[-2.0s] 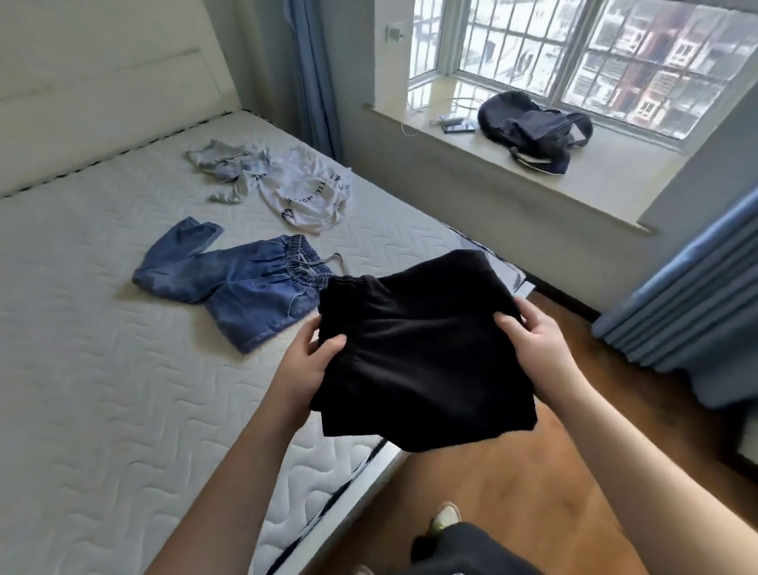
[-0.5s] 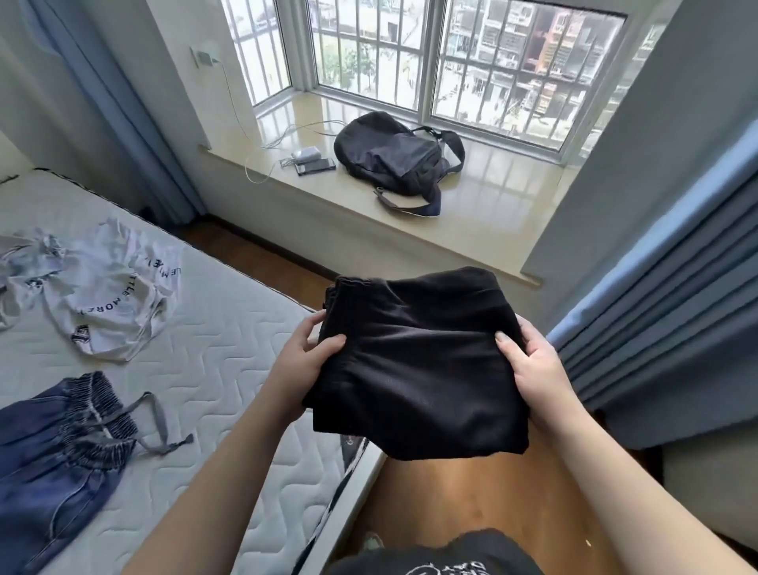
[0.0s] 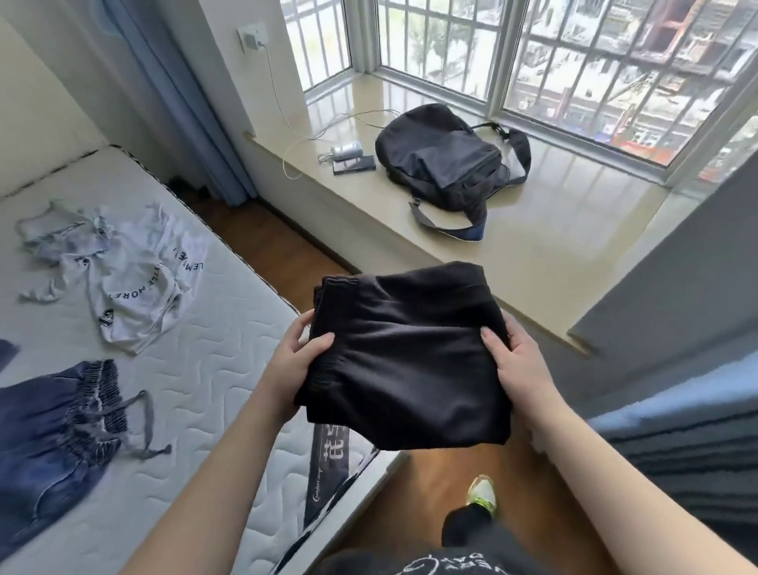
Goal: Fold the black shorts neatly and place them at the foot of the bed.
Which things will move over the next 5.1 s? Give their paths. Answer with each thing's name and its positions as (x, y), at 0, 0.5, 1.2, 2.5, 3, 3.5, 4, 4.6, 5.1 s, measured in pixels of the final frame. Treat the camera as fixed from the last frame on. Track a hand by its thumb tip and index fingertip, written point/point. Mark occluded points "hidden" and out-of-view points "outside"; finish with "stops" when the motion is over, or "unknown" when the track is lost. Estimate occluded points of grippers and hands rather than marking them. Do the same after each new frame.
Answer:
black shorts: (409, 356) (401, 307) (303, 259) (231, 335) (239, 339) (241, 340) (240, 346) (230, 330) (220, 335)
left hand: (335, 335)/(328, 310) (344, 284)/(329, 271) (243, 256)/(227, 247) (175, 340)/(163, 341) (205, 347)/(189, 373) (209, 352)/(181, 374) (176, 332)/(170, 339) (174, 328)/(161, 333) (191, 311)/(168, 316)
right hand: (481, 325)/(477, 303) (459, 250)/(451, 239) (321, 193)/(312, 186) (246, 298)/(230, 291) (256, 318)/(266, 317) (261, 321)/(273, 317) (232, 292)/(243, 292) (232, 279)/(232, 276) (213, 251)/(197, 251)

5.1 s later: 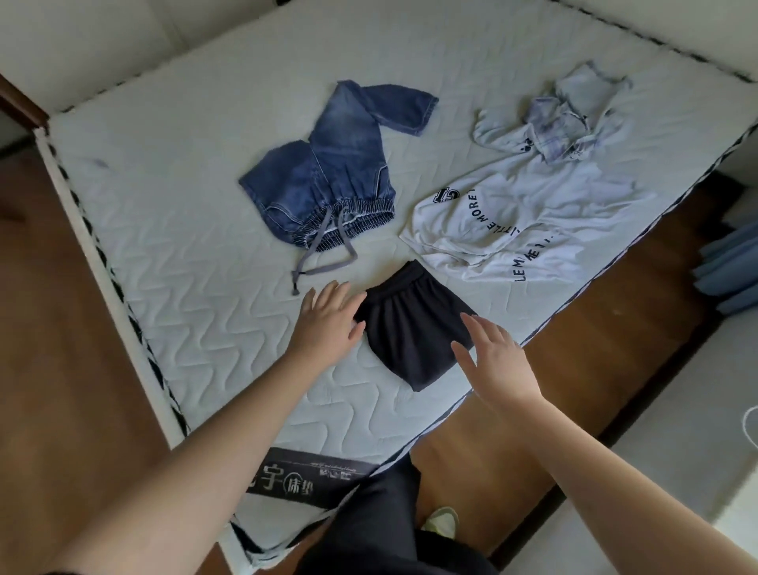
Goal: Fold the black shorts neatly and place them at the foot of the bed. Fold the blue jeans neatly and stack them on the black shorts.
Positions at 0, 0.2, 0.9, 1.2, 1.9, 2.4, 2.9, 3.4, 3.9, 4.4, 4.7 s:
left hand: (359, 324)/(359, 294) (337, 391)/(331, 349) outside/(123, 546) outside outside outside outside outside (77, 190)/(102, 168) (201, 185)/(225, 167) (261, 206)/(283, 190)
right hand: (455, 341)/(466, 312) (446, 388)/(459, 340) (252, 566)/(280, 486) outside outside outside outside (15, 269)/(42, 241) (127, 224)/(156, 201) (210, 207)/(238, 192) (257, 216)/(282, 206)

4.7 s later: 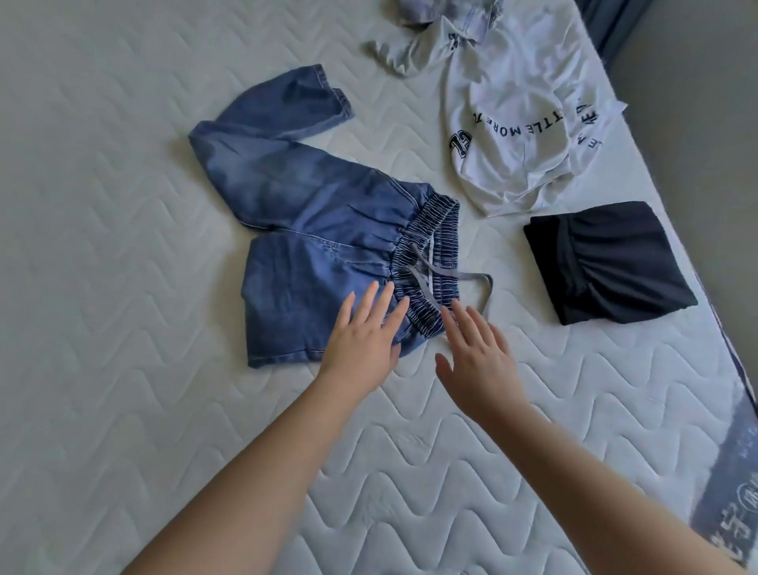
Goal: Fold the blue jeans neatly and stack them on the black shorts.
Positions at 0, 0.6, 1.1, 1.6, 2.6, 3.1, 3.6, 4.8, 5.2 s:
blue jeans: (332, 231) (337, 250) (350, 267) (419, 345) (419, 341) (423, 346) (420, 332) (428, 358) (449, 398)
left hand: (400, 340)/(404, 291) (401, 350)/(401, 309) (408, 379)/(421, 349) (505, 510)/(491, 482) (543, 399)/(545, 396) (459, 332)/(446, 328) (436, 367)/(454, 333) (473, 306)/(483, 309) (426, 380)/(431, 348)
right hand: (436, 351)/(446, 304) (422, 324)/(430, 322) (449, 351)/(450, 340) (527, 470)/(525, 454) (522, 477)/(520, 470) (520, 472)/(519, 465) (519, 469)/(514, 465) (541, 475)/(556, 484) (641, 521)/(657, 545)

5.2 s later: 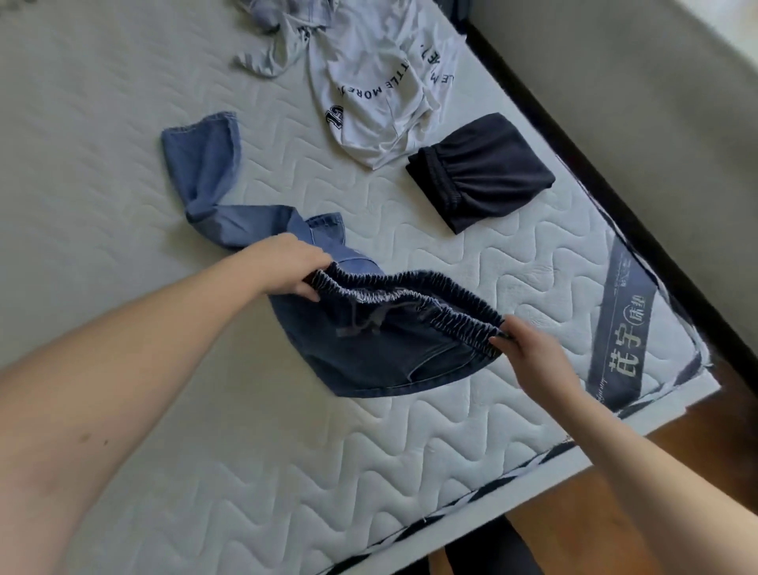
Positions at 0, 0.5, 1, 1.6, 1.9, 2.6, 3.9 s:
blue jeans: (361, 314) (296, 370) hidden hidden hidden hidden hidden
left hand: (319, 298)/(313, 273) (107, 309)/(55, 324) unknown
right hand: (494, 338)/(500, 347) (533, 277)/(532, 283) unknown

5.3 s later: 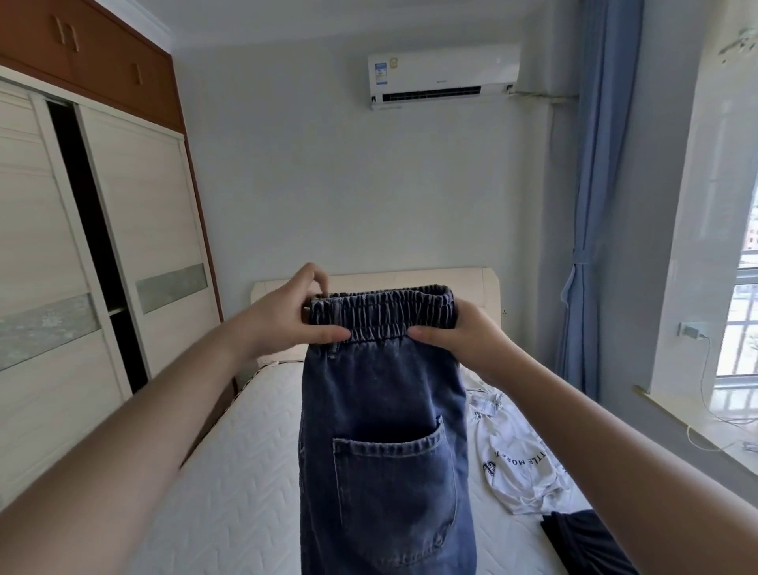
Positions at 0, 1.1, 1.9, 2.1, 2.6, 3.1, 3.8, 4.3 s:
blue jeans: (385, 439) (376, 440) (376, 448) (378, 448) (427, 432) (444, 453) outside outside
left hand: (350, 333)/(334, 295) (333, 320)/(336, 302) (357, 318)/(355, 301) (355, 319)/(353, 303) (319, 347)/(313, 327) (292, 431)/(290, 411) outside/(232, 573) outside
right hand: (407, 334)/(408, 314) (444, 472)/(439, 499) (475, 454)/(436, 455) (478, 447)/(441, 449) (507, 386)/(506, 362) (512, 369)/(509, 357) (444, 524)/(438, 501) outside

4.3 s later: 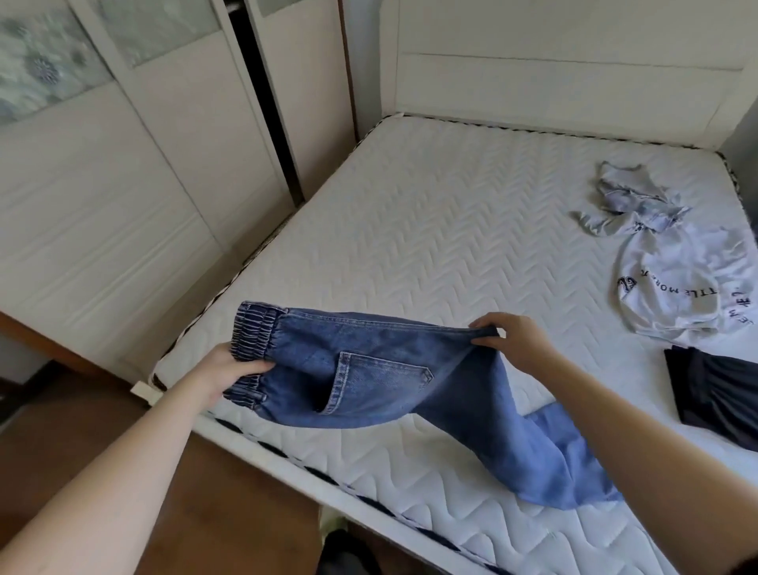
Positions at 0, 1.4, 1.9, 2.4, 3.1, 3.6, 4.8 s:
blue jeans: (420, 379) (353, 403) (366, 407) (366, 407) (362, 422) (358, 424) (368, 412)
left hand: (274, 368)/(271, 357) (232, 349)/(224, 343) (281, 364)/(279, 346) (326, 359)/(332, 346) (344, 358)/(351, 351) (359, 357)/(361, 349) (447, 390)/(456, 384)
right hand: (477, 346)/(476, 339) (350, 326)/(347, 324) (299, 348)/(306, 332) (369, 360)/(377, 347) (380, 363)/(392, 350) (387, 376)/(383, 367) (529, 420)/(538, 405)

